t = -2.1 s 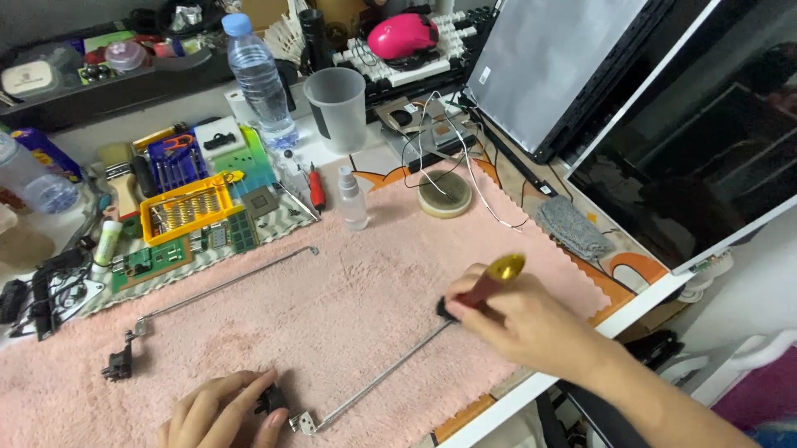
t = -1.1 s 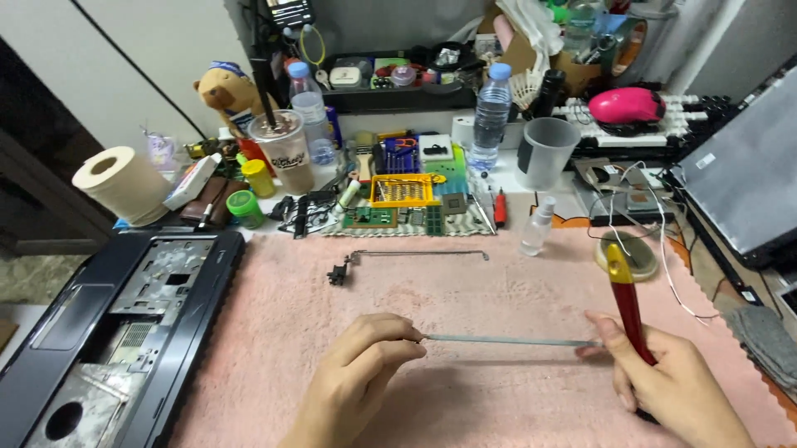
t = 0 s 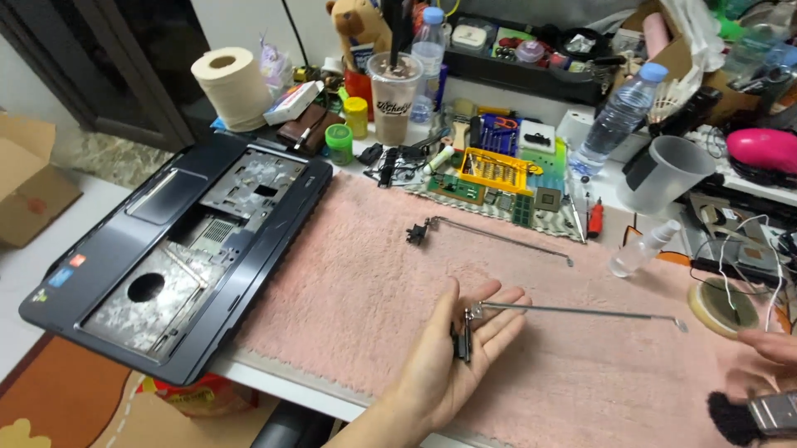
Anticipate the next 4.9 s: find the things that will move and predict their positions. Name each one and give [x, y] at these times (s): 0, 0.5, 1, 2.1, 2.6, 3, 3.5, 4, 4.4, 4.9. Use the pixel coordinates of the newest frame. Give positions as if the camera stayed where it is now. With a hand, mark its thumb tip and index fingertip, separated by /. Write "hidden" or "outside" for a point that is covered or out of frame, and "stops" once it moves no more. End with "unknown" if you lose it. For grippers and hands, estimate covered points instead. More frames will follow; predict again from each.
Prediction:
red and gold handled brush: [775, 412] [545, 361] [500, 328] [543, 325] [549, 330] [642, 343] [694, 372] [677, 382] stops
metal laptop hinge bracket: [560, 310] [525, 289] [524, 298] [513, 286] [521, 290] [507, 293] [481, 271] [511, 315] [465, 285] [478, 241]
left hand: [452, 281]/[500, 285] [419, 289]/[485, 271] [414, 290]/[490, 281] [402, 274]/[483, 274] [403, 273]/[481, 279] [439, 281]/[459, 270] [416, 273]/[435, 252] [443, 304]/[468, 280] [420, 266]/[429, 244] [390, 269]/[401, 202]
right hand: [714, 397]/[719, 356] [477, 329]/[476, 315] [454, 324]/[469, 345] [481, 311]/[456, 334] [493, 321]/[465, 353] [600, 338]/[617, 382] [666, 379]/[675, 379] [563, 341]/[564, 310] [482, 300]/[474, 294] [490, 246]/[489, 248]

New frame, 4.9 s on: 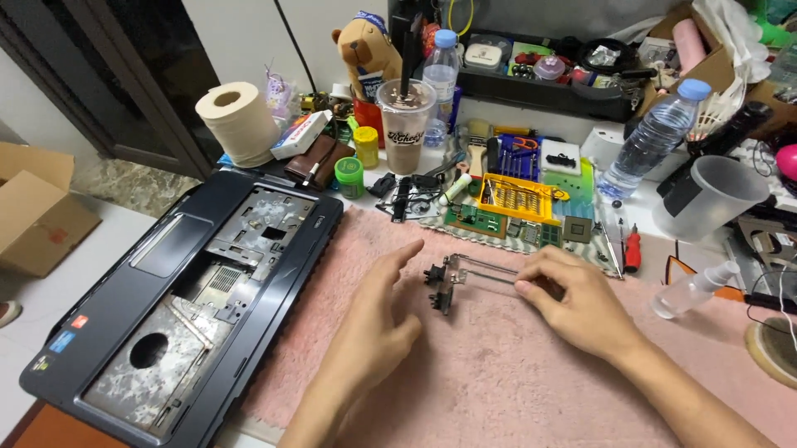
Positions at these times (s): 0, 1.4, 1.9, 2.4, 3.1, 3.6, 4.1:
metal laptop hinge bracket: [504, 280] [537, 267] [791, 419] outside outside outside outside
metal laptop hinge bracket: [504, 269] [515, 268] [704, 405] outside outside outside outside
long black plastic strip: outside outside outside outside outside outside [587, 366]
left hand: [410, 321]/[418, 245] [435, 306]/[447, 256] [505, 369]/[533, 360] outside outside outside [504, 316]/[512, 314]
right hand: [518, 287]/[517, 288] [515, 288]/[500, 268] outside/[687, 392] outside outside outside outside

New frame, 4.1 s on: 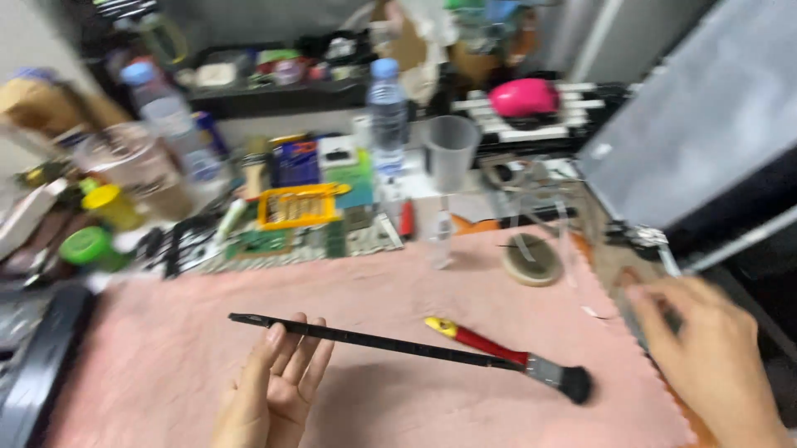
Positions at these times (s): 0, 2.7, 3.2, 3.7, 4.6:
red and gold handled brush: [508, 356] [544, 341] [543, 356] [512, 391] [508, 378]
long black plastic strip: [374, 341] [372, 415] [384, 376] [381, 383] [368, 389]
left hand: [281, 330]/[296, 322] outside/[320, 444] [334, 438]/[347, 403] [340, 446]/[357, 410] [335, 445]/[354, 406]
right hand: [634, 311]/[632, 298] [475, 323]/[470, 306] [465, 325]/[472, 316] [441, 333]/[443, 321] [433, 339]/[437, 324]

